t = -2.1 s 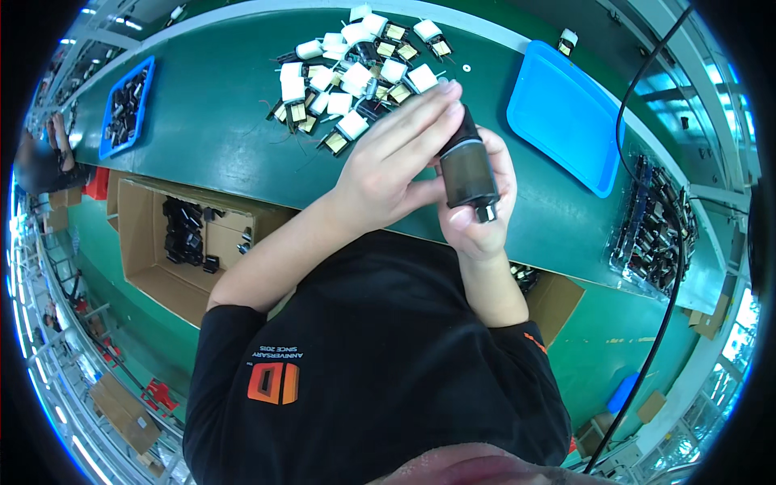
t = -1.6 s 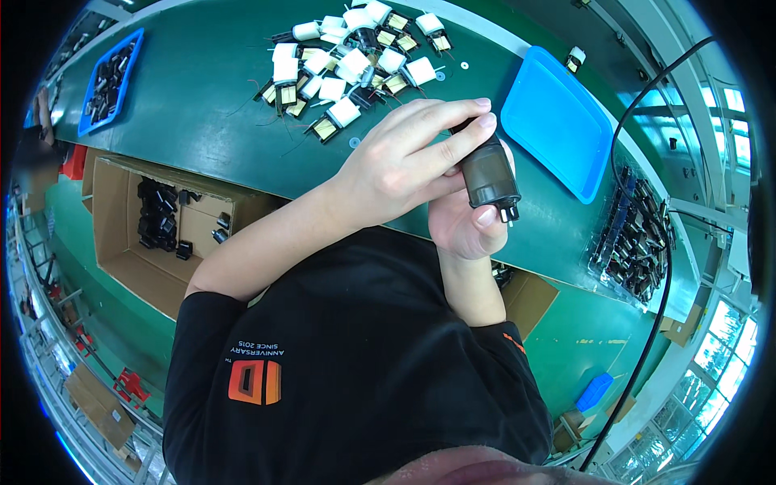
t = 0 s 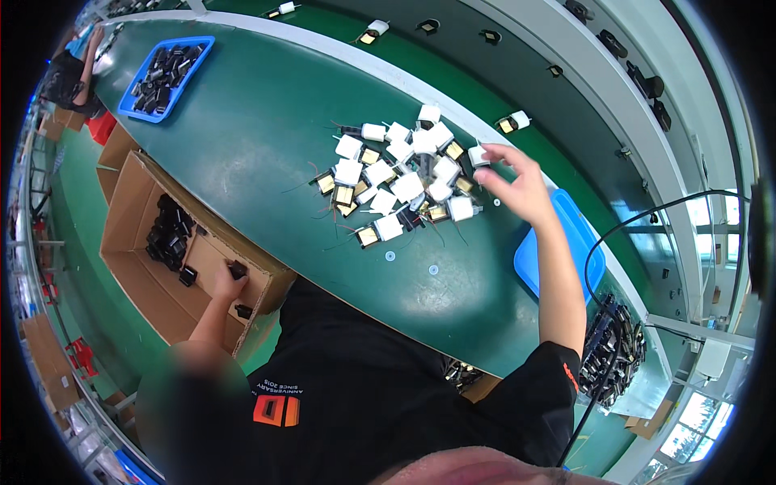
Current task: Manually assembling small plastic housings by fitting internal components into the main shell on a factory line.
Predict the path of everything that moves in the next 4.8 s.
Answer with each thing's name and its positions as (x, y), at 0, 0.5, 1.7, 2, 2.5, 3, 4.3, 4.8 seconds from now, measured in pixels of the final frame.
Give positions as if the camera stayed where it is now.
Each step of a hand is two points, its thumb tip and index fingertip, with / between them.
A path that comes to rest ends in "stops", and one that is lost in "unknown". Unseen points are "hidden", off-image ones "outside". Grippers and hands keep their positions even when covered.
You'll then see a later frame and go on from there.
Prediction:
dark translucent plastic shell: (238, 269) (248, 274) (241, 243) (344, 254) (387, 273) (401, 279) (464, 317) (470, 327)
white and gold internal component: (514, 122) (522, 120) (409, 187) (408, 286) (452, 303) (446, 300) hidden hidden
left hand: (244, 278)/(229, 260) (251, 287)/(244, 269) (252, 246)/(251, 221) (345, 275)/(360, 247) (383, 291)/(405, 263) (399, 292)/(422, 265) (445, 326)/(489, 304) (460, 342)/(497, 315)
right hand: (493, 166)/(498, 143) (512, 110)/(523, 103) (422, 197)/(423, 156) (407, 306)/(418, 264) (437, 303)/(451, 284) (430, 302)/(444, 282) (475, 297)/(464, 274) (472, 309)/(468, 281)

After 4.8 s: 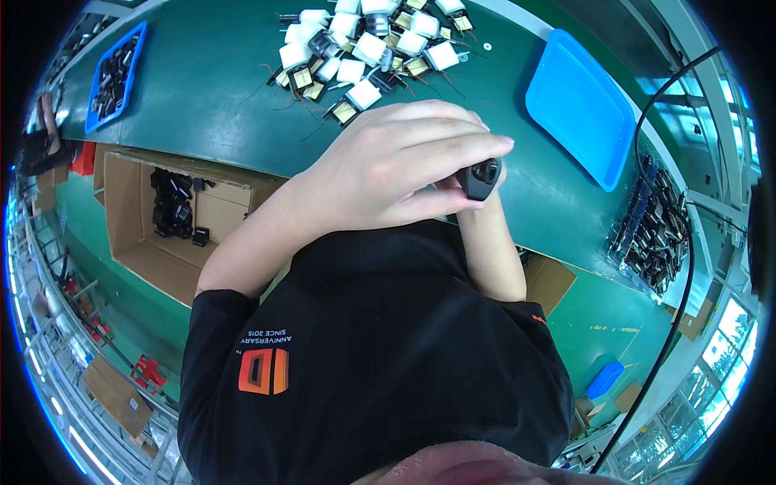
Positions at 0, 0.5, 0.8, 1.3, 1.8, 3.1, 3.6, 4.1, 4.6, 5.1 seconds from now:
dark translucent plastic shell: (481, 177) (476, 174) (438, 135) (458, 140) (476, 166) hidden hidden hidden hidden hidden
white and gold internal component: hidden hidden hidden (422, 114) (459, 128) hidden hidden hidden hidden hidden
dark translucent plastic shell: hidden hidden hidden hidden hidden (225, 211) (153, 199) (258, 127) (350, 136) (369, 147)
white and gold internal component: hidden hidden hidden hidden hidden outside outside (381, 103) (420, 143) (423, 143)
left hand: (469, 195)/(504, 143) (463, 191)/(495, 143) (434, 157)/(461, 101) (441, 159)/(455, 49) (471, 210)/(485, 96) (233, 206)/(226, 212) (130, 201)/(139, 190) (251, 149)/(250, 104) (350, 155)/(356, 112) (370, 168)/(380, 125)
right hand: (482, 159)/(466, 126) (501, 150)/(466, 112) (456, 167)/(478, 83) (469, 172)/(435, 89) (471, 205)/(470, 110) outside outside (373, 126)/(377, 68) (407, 159)/(411, 125) (404, 161)/(408, 129)

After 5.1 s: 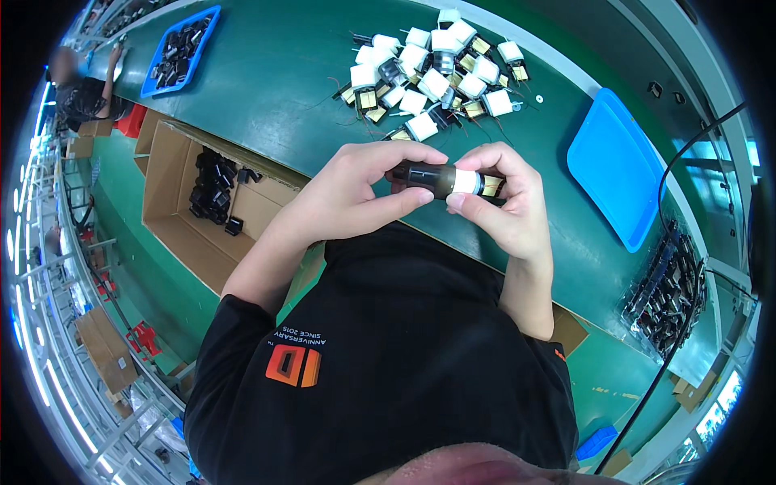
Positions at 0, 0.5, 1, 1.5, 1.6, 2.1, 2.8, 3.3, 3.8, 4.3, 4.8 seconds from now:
dark translucent plastic shell: (426, 178) (479, 201) (507, 209) (508, 205) (507, 203) (503, 207) (467, 192) (493, 205) hidden hidden hidden
white and gold internal component: (474, 183) hidden hidden hidden hidden hidden (470, 141) (487, 159) hidden hidden hidden
left hand: (423, 197)/(439, 160) (480, 233)/(509, 171) (505, 233)/(528, 185) (507, 232)/(524, 183) (506, 231)/(523, 181) (496, 230)/(519, 183) (468, 224)/(476, 114) (470, 239)/(501, 134) (199, 171)/(201, 169) (311, 265)/(307, 254) (285, 247)/(275, 244)
right hand: (455, 196)/(463, 168) (503, 191)/(490, 155) (518, 183)/(504, 162) (514, 178)/(503, 161) (512, 176)/(502, 160) (516, 182)/(503, 162) (454, 242)/(479, 141) (483, 248)/(501, 163) (521, 345)/(527, 329) (550, 98)/(537, 90) outside

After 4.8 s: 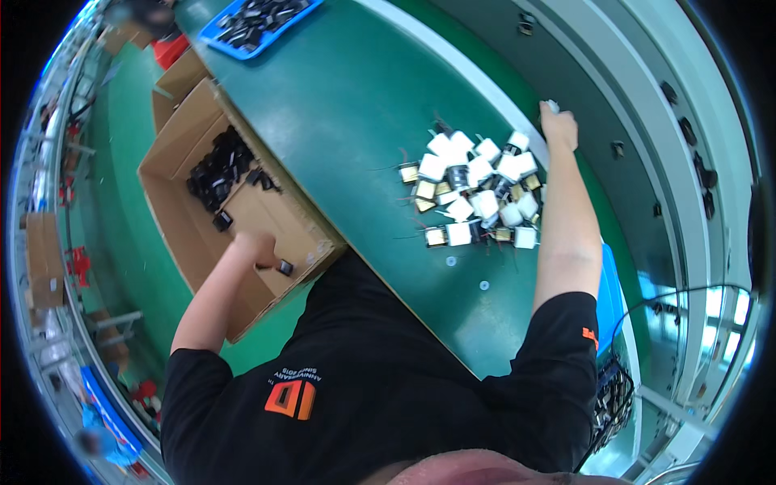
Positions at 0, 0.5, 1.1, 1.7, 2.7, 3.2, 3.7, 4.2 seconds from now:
dark translucent plastic shell: (279, 264) (301, 210) (452, 277) (466, 302) (505, 341) (505, 354) stops
white and gold internal component: (553, 109) (545, 184) (520, 314) (508, 333) hidden hidden hidden hidden
left hand: (273, 267)/(264, 258) (288, 227)/(289, 192) (440, 291)/(474, 258) (459, 311)/(491, 295) (498, 362)/(547, 331) (497, 365)/(550, 345) (491, 361)/(548, 350) (495, 359)/(547, 345)
right hand: (542, 100)/(558, 113) (565, 174)/(542, 156) (496, 313)/(518, 284) (485, 325)/(499, 310) (515, 321)/(493, 294) (513, 336)/(500, 295) (504, 336)/(507, 305) (514, 335)/(503, 297)

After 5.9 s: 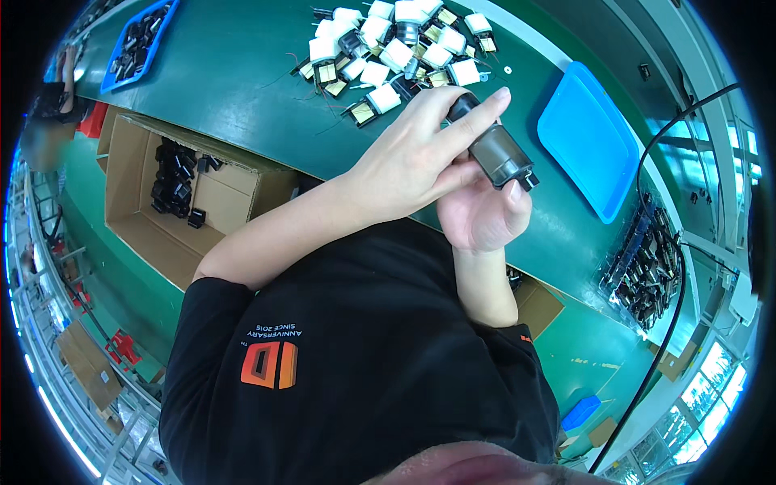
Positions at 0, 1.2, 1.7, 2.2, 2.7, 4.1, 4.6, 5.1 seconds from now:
dark translucent plastic shell: (502, 158) (505, 180) (490, 189) (519, 308) hidden hidden hidden hidden
white and gold internal component: (468, 113) (487, 138) (481, 139) hidden hidden hidden hidden hidden
dark translucent plastic shell: hidden hidden hidden hidden hidden (378, 102) (412, 129) (411, 131)
white and gold internal component: hidden hidden hidden outside outside (457, 129) (470, 151) (463, 145)
left hand: (466, 161)/(503, 100) (489, 214)/(516, 109) (483, 228)/(514, 132) (168, 151)/(173, 149) (263, 171)/(259, 157) (374, 104)/(390, 74) (423, 143)/(431, 109) (420, 149)/(428, 115)
right hand: (518, 191)/(484, 112) (497, 222)/(500, 128) (484, 230)/(496, 144) (517, 320)/(516, 299) (482, 289)/(473, 273) (435, 147)/(447, 99) (448, 162)/(458, 131) (436, 157)/(450, 124)

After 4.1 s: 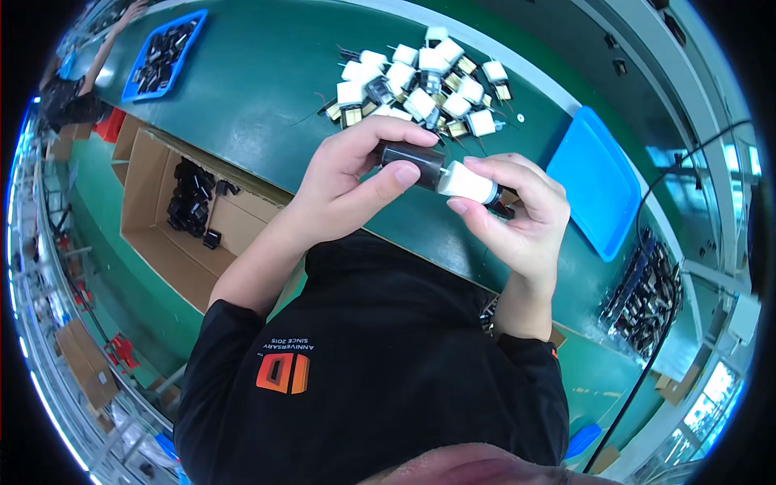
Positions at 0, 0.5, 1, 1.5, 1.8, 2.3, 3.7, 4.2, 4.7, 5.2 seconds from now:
dark translucent plastic shell: (411, 164) (438, 186) (435, 185) (488, 228) (500, 236) (494, 235) (486, 202) (502, 208) (492, 225) (487, 253)
white and gold internal component: (478, 189) (487, 207) (480, 200) hidden hidden hidden (474, 160) (485, 173) (481, 187) (471, 212)
left hand: (409, 166)/(422, 136) (446, 199)/(455, 168) (442, 202)/(451, 171) (479, 257)/(515, 208) (495, 257)/(524, 214) (492, 259)/(519, 214) (463, 216)/(460, 114) (477, 213)/(493, 136) (488, 263)/(505, 155) (439, 255)/(446, 165)
right hand: (457, 204)/(471, 164) (467, 217)/(478, 189) (456, 211)/(471, 180) (506, 216)/(495, 190) (506, 211)/(494, 188) (490, 204)/(480, 187) (461, 237)/(482, 162) (500, 247)/(491, 165) (485, 261)/(492, 185) (488, 295)/(489, 231)

